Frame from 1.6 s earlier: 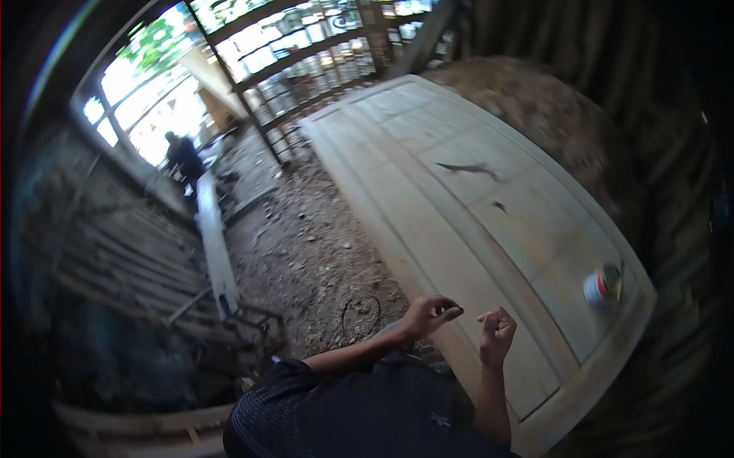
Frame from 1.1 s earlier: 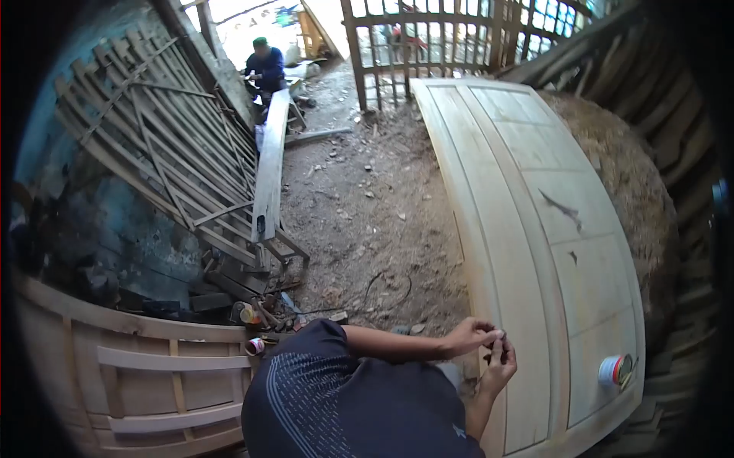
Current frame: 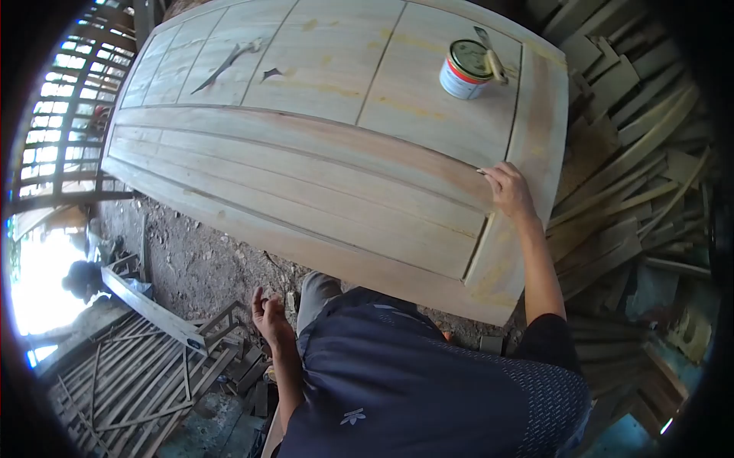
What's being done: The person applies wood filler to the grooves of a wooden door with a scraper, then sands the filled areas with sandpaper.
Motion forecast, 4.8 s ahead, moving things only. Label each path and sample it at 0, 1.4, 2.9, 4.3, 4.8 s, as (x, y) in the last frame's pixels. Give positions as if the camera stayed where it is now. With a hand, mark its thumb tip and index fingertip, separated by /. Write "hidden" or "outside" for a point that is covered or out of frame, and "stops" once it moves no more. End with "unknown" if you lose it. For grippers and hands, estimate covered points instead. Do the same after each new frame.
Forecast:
small folded sandpaper: (482, 172) (355, 129) (298, 114) (291, 117) (259, 110)
long sandpaper strip: (220, 69) (220, 69) (240, 24) hidden hidden
left hand: (273, 299)/(258, 286) (225, 246)/(242, 254) (271, 44)/(253, 27) (192, 109)/(176, 109) (205, 90)/(179, 97)
right hand: (482, 174)/(478, 166) (361, 131)/(355, 127) (304, 119)/(299, 114) (297, 122)/(291, 116) (269, 112)/(262, 110)

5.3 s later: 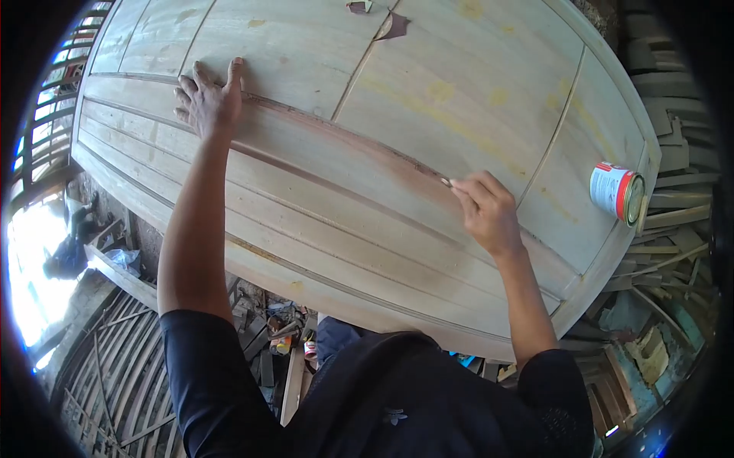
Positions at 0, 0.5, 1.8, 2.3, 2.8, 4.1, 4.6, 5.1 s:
small folded sandpaper: (447, 182) (386, 151) (496, 216) (548, 244) (544, 255) (562, 260) (564, 261) (553, 251)
right hand: (455, 188)/(447, 177) (410, 169)/(402, 159) (503, 223)/(498, 214) (550, 252)/(546, 243) (551, 262)/(549, 255) (564, 268)/(563, 262) (562, 264)/(562, 258) (552, 258)/(553, 251)

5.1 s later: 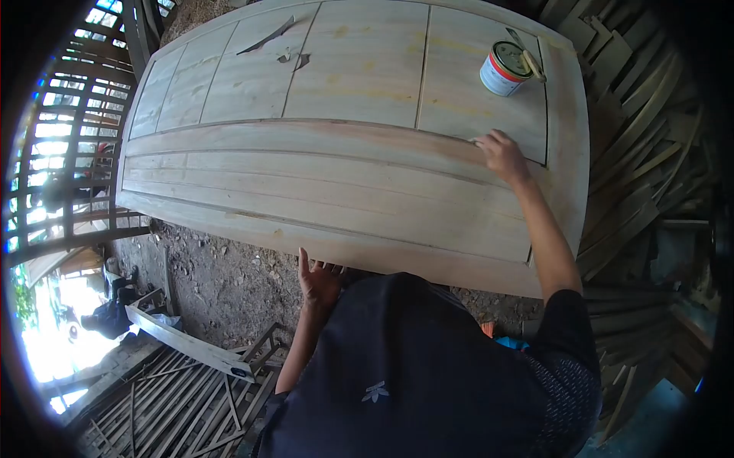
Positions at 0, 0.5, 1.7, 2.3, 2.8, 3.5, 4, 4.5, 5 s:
small folded sandpaper: (475, 141) (428, 134) (493, 153) (474, 153) (499, 154) (523, 181) (515, 184) stops
left hand: (298, 249)/(330, 244) (296, 245)/(329, 240) (296, 235)/(329, 235) (295, 241)/(324, 239) (293, 241)/(321, 239) (294, 238)/(325, 235) (297, 240)/(325, 235) (300, 248)/(324, 247) (285, 246)/(311, 243)
right hand: (479, 147)/(475, 141) (434, 136)/(427, 131) (505, 160)/(496, 149) (487, 159)/(478, 146) (513, 158)/(506, 154) (532, 184)/(530, 177) (543, 168)/(542, 163) (540, 168)/(537, 164) (539, 165)/(541, 156)

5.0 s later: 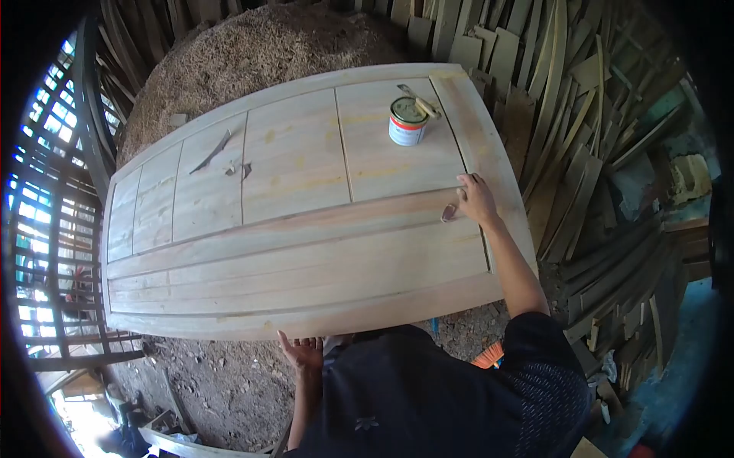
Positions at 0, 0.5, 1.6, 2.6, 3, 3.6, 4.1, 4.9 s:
wooden-handled scraper: (419, 102) (415, 99) (468, 180) (466, 180) (466, 180) (469, 176) (497, 171) (486, 166)
left hand: (276, 332)/(298, 326) (279, 346)/(295, 344) (421, 239)/(409, 227) (447, 191)/(441, 188) (448, 191)/(442, 188) (445, 189)/(440, 190) (451, 186)/(448, 183) (445, 185)/(443, 184)
right hand: (461, 188)/(459, 179) (426, 113)/(425, 100) (479, 178)/(477, 172) (479, 178)/(478, 174) (478, 179)/(477, 175) (481, 176)/(480, 171) (506, 175)/(506, 170) (479, 178)/(479, 171)

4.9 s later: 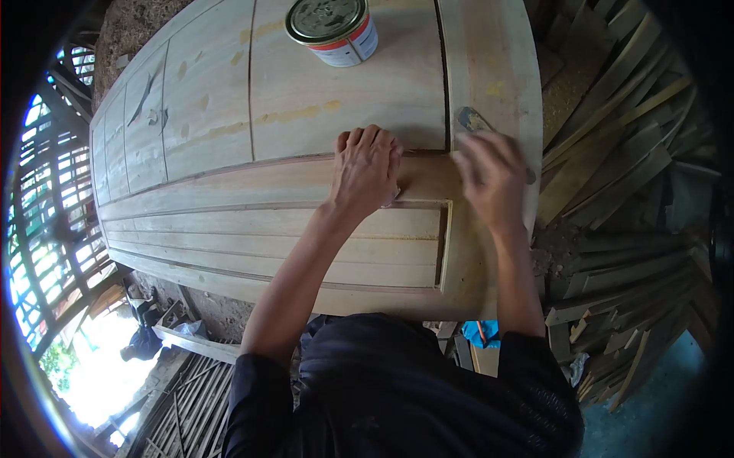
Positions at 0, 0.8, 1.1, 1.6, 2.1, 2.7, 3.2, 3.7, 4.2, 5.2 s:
small folded sandpaper: (393, 196) (393, 196) (393, 196) (393, 196) (393, 196) (388, 201) (433, 148) (402, 145) (301, 152) (366, 144)
wooden-handled scraper: (484, 131) (492, 137) (486, 140) (463, 151) (440, 152) (440, 61) stops
left hand: (394, 149)/(391, 144) (376, 187)/(370, 168) (407, 177)/(397, 158) (379, 185)/(368, 163) (318, 243)/(305, 228) (290, 292)/(275, 282) (285, 311)/(271, 305) (278, 315)/(265, 309) (280, 318)/(270, 313) (243, 319)/(237, 315)
right hand: (460, 152)/(466, 137) (506, 160)/(517, 136) (501, 158)/(497, 143) (489, 161)/(475, 150) (468, 153)/(455, 143) (394, 211)/(380, 193) (440, 158)/(437, 150) (412, 155)/(399, 149) (317, 163)/(305, 160) (356, 156)/(358, 152)

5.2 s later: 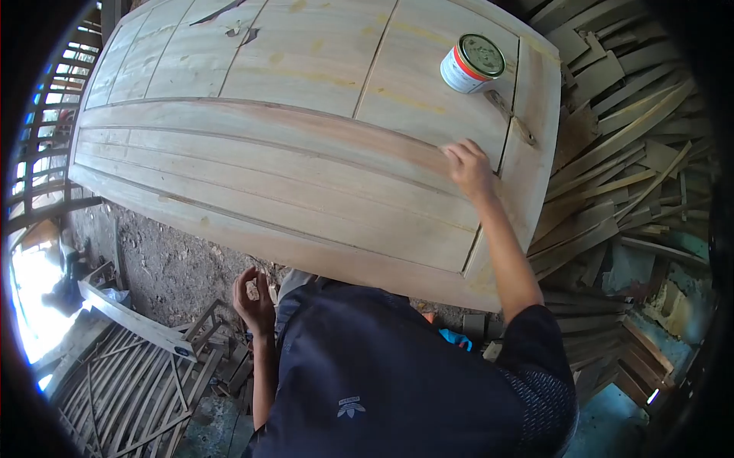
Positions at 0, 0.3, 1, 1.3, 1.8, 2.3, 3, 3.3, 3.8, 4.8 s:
small folded sandpaper: (444, 149) (438, 149) (385, 130) (311, 113) (377, 125) (346, 120) (437, 149) (442, 150) (443, 150) (385, 132)
left hand: (260, 276)/(253, 270) (257, 277)/(251, 269) (207, 247)/(236, 236) (202, 222)/(234, 221) (204, 226)/(228, 217) (206, 225)/(228, 217) (207, 223)/(228, 215) (211, 220)/(232, 214) stops
right hand: (447, 153)/(448, 150) (443, 150)/(441, 147) (393, 134)/(392, 132) (326, 116)/(319, 113) (381, 130)/(378, 126) (355, 128)/(349, 120) (441, 157)/(435, 151) (449, 154)/(449, 153) (449, 152)/(444, 147) (402, 146)/(389, 134)

